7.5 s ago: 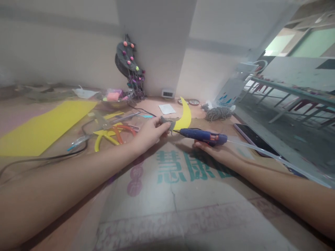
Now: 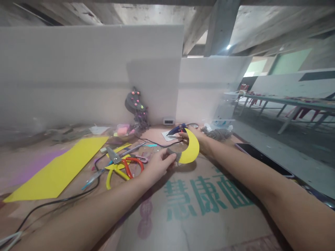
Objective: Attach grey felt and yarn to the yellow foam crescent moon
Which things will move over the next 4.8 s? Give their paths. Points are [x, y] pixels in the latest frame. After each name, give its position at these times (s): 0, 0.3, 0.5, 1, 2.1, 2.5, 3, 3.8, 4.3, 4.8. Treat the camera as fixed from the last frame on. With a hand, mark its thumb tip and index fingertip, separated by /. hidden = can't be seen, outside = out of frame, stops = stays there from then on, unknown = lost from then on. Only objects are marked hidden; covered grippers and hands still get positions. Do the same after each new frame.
yellow foam crescent moon with grey tip: [192, 150] [189, 148] [187, 148] [189, 151] [190, 163] [191, 162] [189, 163] [189, 163] [191, 167] [189, 169]
left hand: [177, 154]/[174, 160] [176, 151]/[172, 157] [175, 151]/[172, 157] [177, 154]/[174, 157] [185, 170]/[181, 164] [185, 169]/[181, 166] [185, 169]/[181, 165] [186, 171]/[182, 167] [186, 173]/[181, 172] [181, 162]/[182, 161]

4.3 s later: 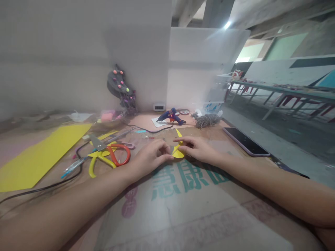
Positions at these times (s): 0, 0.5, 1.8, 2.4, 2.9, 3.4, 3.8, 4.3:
yellow foam crescent moon with grey tip: [178, 151] [176, 152] [178, 155] [179, 153] [180, 149] [183, 149] [184, 156] [184, 158]
grey yarn strand: [176, 149] [174, 148] [175, 147] [177, 144] [179, 133] [175, 140] [175, 145] [175, 147]
left hand: [173, 156]/[168, 155] [168, 146]/[170, 145] [170, 152]/[171, 142] [168, 149]/[170, 140] [167, 145]/[167, 136] [168, 146]/[167, 137] [169, 150]/[171, 140] [170, 152]/[173, 141]
right hand: [179, 148]/[173, 143] [179, 148]/[176, 149] [178, 146]/[176, 148] [181, 141]/[179, 142] [188, 132]/[186, 132] [185, 138]/[179, 131] [176, 147]/[174, 145] [176, 149]/[174, 148]

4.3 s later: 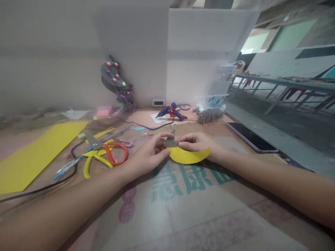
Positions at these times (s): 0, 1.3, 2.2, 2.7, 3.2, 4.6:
yellow foam crescent moon with grey tip: [186, 156] [186, 159] [186, 163] stops
left hand: [171, 150]/[174, 138] [168, 141]/[170, 148] [170, 144]/[166, 154] [171, 146]/[169, 153] stops
right hand: [177, 147]/[174, 145] [176, 147]/[175, 148] [175, 150]/[177, 152] stops

